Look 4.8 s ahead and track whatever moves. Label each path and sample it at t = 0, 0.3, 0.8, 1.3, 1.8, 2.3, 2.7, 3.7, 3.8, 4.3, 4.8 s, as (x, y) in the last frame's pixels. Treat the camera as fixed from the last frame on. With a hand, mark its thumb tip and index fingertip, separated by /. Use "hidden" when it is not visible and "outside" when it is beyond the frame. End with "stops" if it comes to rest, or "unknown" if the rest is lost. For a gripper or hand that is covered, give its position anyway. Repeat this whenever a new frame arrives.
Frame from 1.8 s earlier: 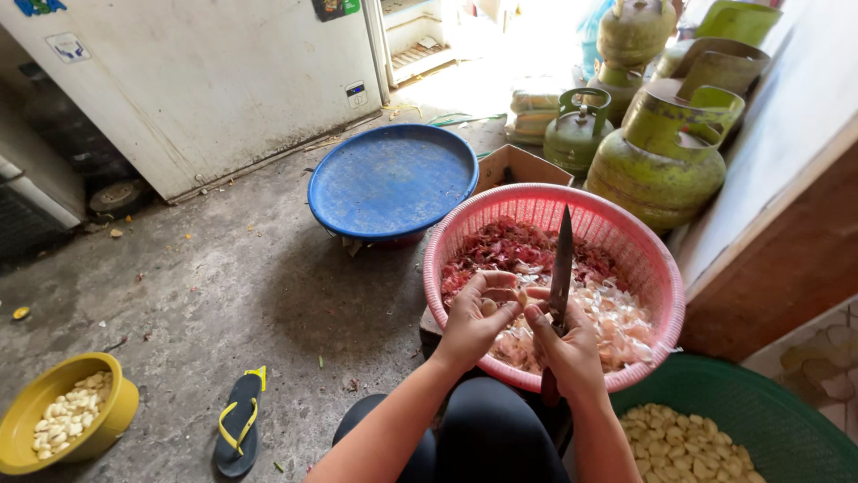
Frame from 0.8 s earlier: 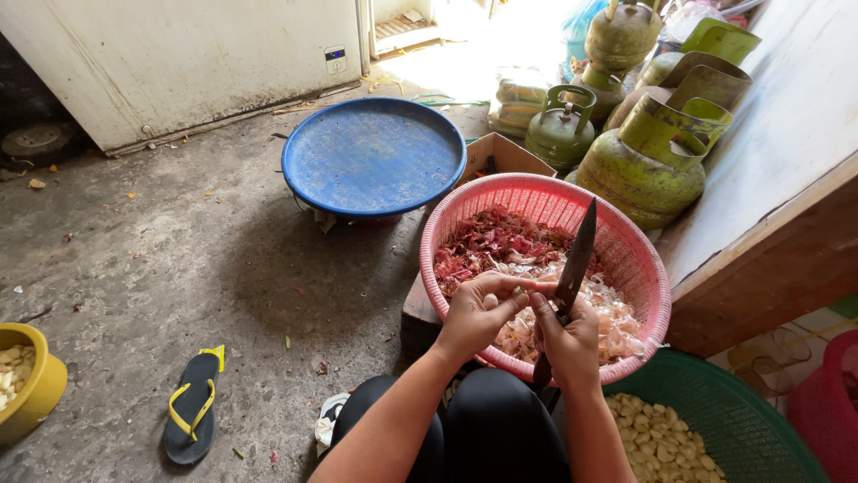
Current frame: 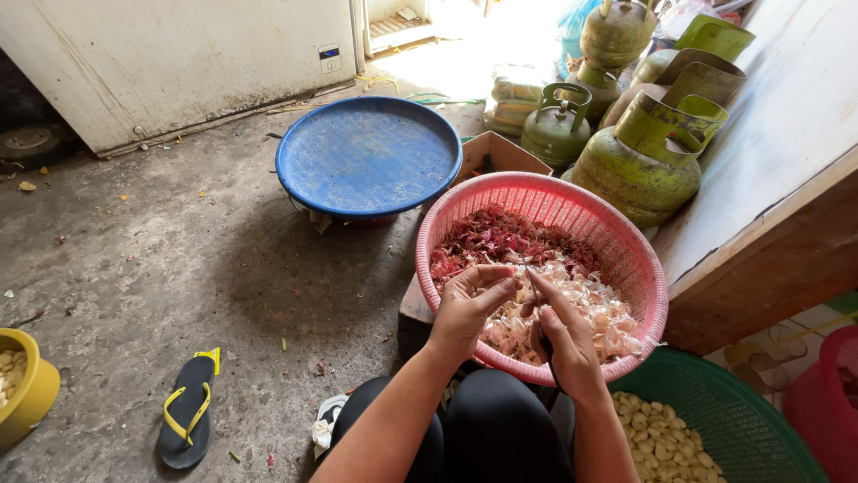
kitchen knife with dark handle: (539, 306) (590, 293) (566, 286) (520, 294) (519, 289) (541, 289) (548, 292) (535, 294) (534, 294) (536, 293) (541, 294)
left hand: (508, 283)/(510, 273) (507, 287)/(505, 268) (508, 278)/(509, 266) (508, 280)/(520, 285) (512, 288)/(522, 284) (523, 291)/(527, 282) (519, 283)/(530, 276) (520, 288)/(519, 277) (522, 291)/(520, 280) (524, 289)/(520, 284) (529, 292)/(529, 277)
right hand: (545, 310)/(533, 273) (573, 301)/(564, 264) (544, 317)/(543, 280) (535, 314)/(542, 269) (531, 316)/(529, 289) (555, 301)/(538, 304) (572, 305)/(541, 304) (548, 311)/(533, 284) (546, 310)/(532, 284) (548, 307)/(530, 287) (556, 307)/(535, 292)

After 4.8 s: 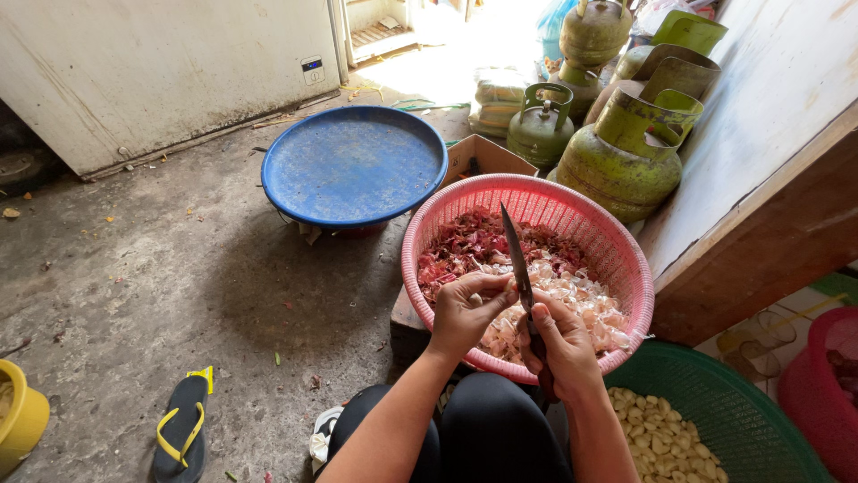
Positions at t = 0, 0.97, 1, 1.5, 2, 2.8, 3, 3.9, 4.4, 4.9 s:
kitchen knife with dark handle: (527, 295) (529, 296) (529, 296) (524, 304) (537, 299) (564, 322) (594, 325) (572, 318) (571, 315) (646, 300)
garlic clove: (515, 286) (519, 288) (519, 288) (516, 292) (514, 286) (544, 319) (553, 315) (559, 315) (551, 317) (640, 407)
left hand: (514, 294)/(513, 279) (517, 301)/(519, 285) (517, 301)/(519, 284) (516, 298)/(516, 283) (506, 289)/(517, 283) (533, 309)/(531, 308) (543, 311)/(542, 307) (553, 312)/(556, 304) (543, 316)/(547, 304) (628, 404)/(636, 382)
right hand: (541, 307)/(521, 293) (539, 313)/(523, 288) (541, 313)/(524, 289) (531, 314)/(519, 287) (557, 308)/(537, 323) (585, 334)/(554, 327) (612, 337)/(581, 324) (583, 337)/(572, 310) (582, 329)/(567, 307) (672, 333)/(654, 306)

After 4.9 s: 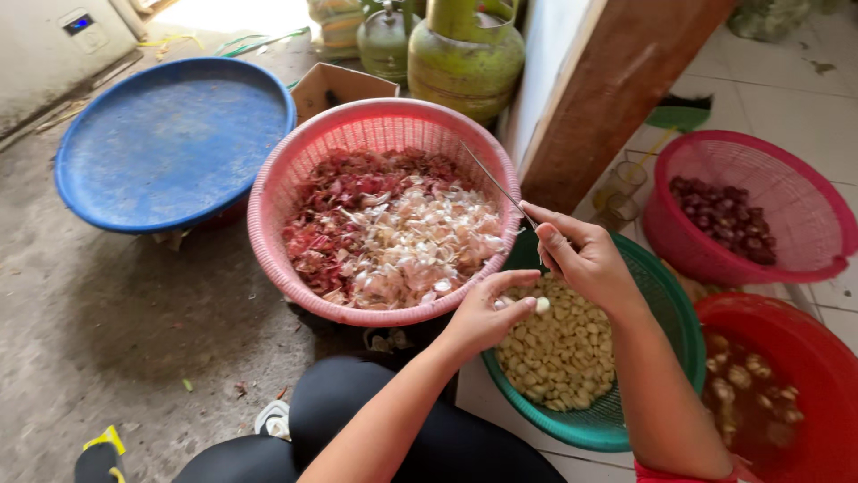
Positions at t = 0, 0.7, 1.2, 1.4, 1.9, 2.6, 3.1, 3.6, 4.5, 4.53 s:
kitchen knife with dark handle: (516, 205) (525, 214) (544, 305) (564, 326) (613, 355) (646, 386) (666, 366) (529, 233) (629, 394) (629, 394)
garlic clove: (540, 305) (506, 276) (542, 301) (562, 319) (606, 368) (634, 393) (625, 379) (582, 348) (609, 359) (609, 359)
left hand: (529, 306)/(533, 283) (503, 280)/(505, 270) (535, 305)/(533, 288) (557, 324)/(560, 314) (606, 368)/(609, 363) (633, 392)/(626, 378) (629, 379)/(638, 363) (583, 348)/(592, 345) (612, 365)/(611, 351) (611, 365)/(610, 351)
right hand: (544, 231)/(527, 208) (510, 217)/(511, 209) (560, 334)/(554, 293) (579, 353)/(576, 311) (627, 391)/(625, 362) (671, 413)/(642, 411) (682, 390)/(659, 385) (530, 239)/(512, 231) (636, 379)/(616, 351) (635, 381)/(615, 352)

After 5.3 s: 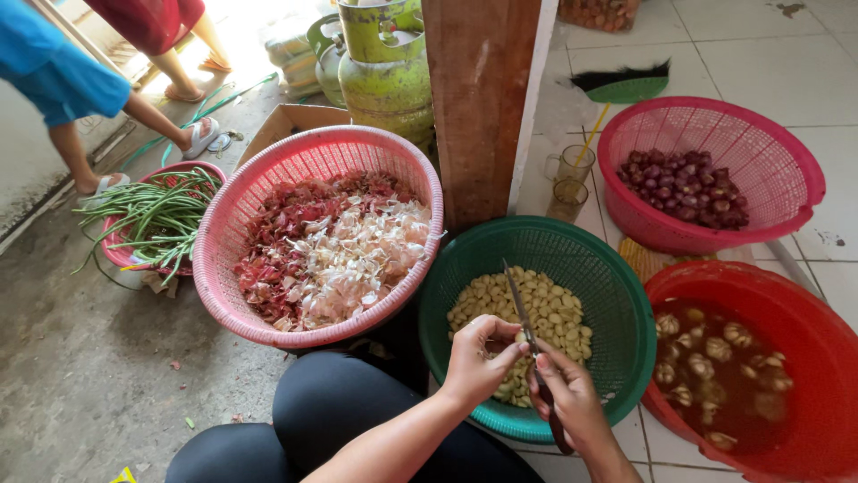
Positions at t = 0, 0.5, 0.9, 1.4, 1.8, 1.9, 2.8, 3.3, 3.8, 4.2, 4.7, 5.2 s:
kitchen knife with dark handle: (531, 343) (528, 345) (547, 348) (621, 388) (666, 424) (669, 426) (674, 420) (640, 406) (762, 326) (678, 309) (668, 290) (744, 314)
garlic clove: (521, 341) (518, 340) (531, 344) (594, 373) (631, 405) (633, 409) (625, 395) (605, 374) (583, 346) (571, 327) stops
left hand: (525, 344)/(516, 333) (521, 343)/(512, 333) (534, 347)/(528, 338) (586, 370)/(604, 361) (629, 409)/(645, 394) (625, 406)/(644, 393) (615, 389)/(635, 380) (603, 366)/(605, 373) (573, 335)/(584, 343) (564, 317)/(573, 330) (563, 312)/(573, 328) (569, 323)/(579, 329)
right hand: (541, 358)/(524, 337) (538, 358)/(521, 338) (561, 360)/(538, 354) (646, 405)/(614, 407) (701, 446)/(650, 448) (704, 453)/(650, 448) (702, 439)/(647, 415) (661, 425)/(625, 396) (723, 339)/(753, 321) (665, 333)/(706, 287) (649, 322)/(698, 278) (726, 347)/(752, 319)

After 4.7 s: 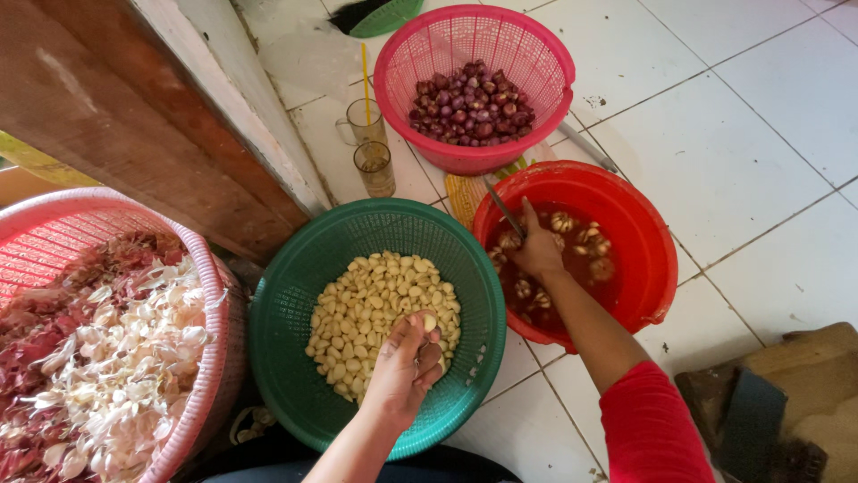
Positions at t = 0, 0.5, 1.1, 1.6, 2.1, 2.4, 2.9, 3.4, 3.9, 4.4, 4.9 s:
kitchen knife with dark handle: (511, 217) (570, 223) (580, 252) (460, 293) (188, 364) (163, 367) (225, 363) (458, 353) (536, 361) (541, 351) (571, 365)
garlic bulb: hidden (562, 242) (571, 273) (434, 298) (187, 363) (147, 375) (212, 372) (420, 372) (503, 393) (505, 373) (498, 381)
left hand: (413, 314)/(431, 323) (422, 324)/(437, 320) (422, 338)/(429, 335) (219, 311)/(228, 311) (163, 347)/(202, 333) (128, 359)/(165, 335) (194, 350)/(223, 348) (410, 351)/(420, 361) (503, 390)/(507, 384) (503, 378)/(512, 363) (519, 370)/(517, 361)
right hand: (508, 254)/(529, 196) (567, 260)/(577, 226) (559, 285)/(587, 257) (428, 316)/(440, 278) (174, 400)/(148, 361) (133, 414)/(125, 365) (190, 406)/(203, 378) (419, 401)/(428, 366) (508, 410)/(511, 396) (523, 374)/(516, 368) (527, 374)/(528, 358)

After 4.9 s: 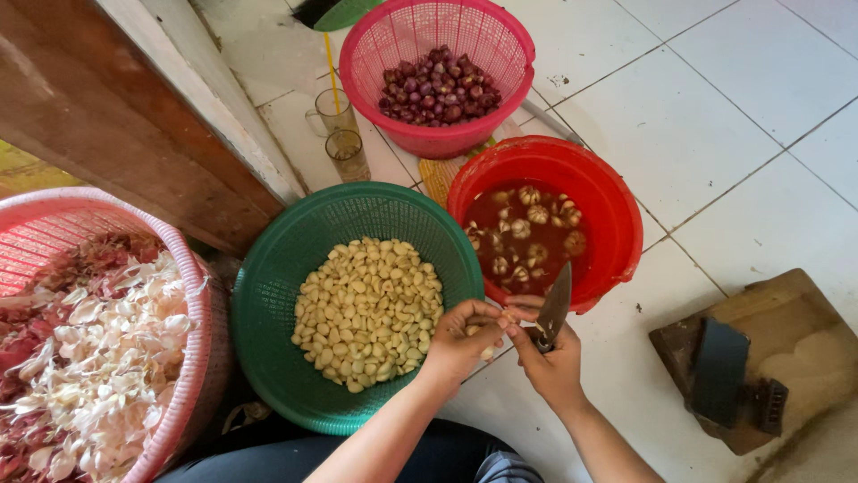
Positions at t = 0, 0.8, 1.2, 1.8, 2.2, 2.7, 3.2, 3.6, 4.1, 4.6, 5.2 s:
kitchen knife with dark handle: (552, 314) (505, 331) (501, 331) (510, 312) (423, 306) (148, 318) (79, 417) (49, 435) (25, 433) (103, 308) (347, 247)
garlic bulb: (485, 338) (482, 346) (481, 345) (472, 336) (376, 346) (118, 432) (34, 477) outside outside outside (215, 371)
left hand: (505, 325)/(502, 318) (497, 333)/(503, 323) (494, 340)/(504, 326) (501, 334)/(502, 332) (414, 337)/(412, 327) (158, 402)/(153, 383) (52, 438)/(39, 423) (50, 457)/(32, 444) outside (96, 456)/(84, 446) (241, 342)/(243, 324)
right hand: (512, 327)/(512, 312) (517, 353)/(512, 312) (516, 352)/(513, 313) (525, 327)/(510, 327) (440, 329)/(426, 310) (160, 333)/(161, 321) (93, 419)/(66, 402) (75, 442)/(49, 430) (26, 440)/(31, 423) (157, 330)/(169, 312) (316, 275)/(330, 278)

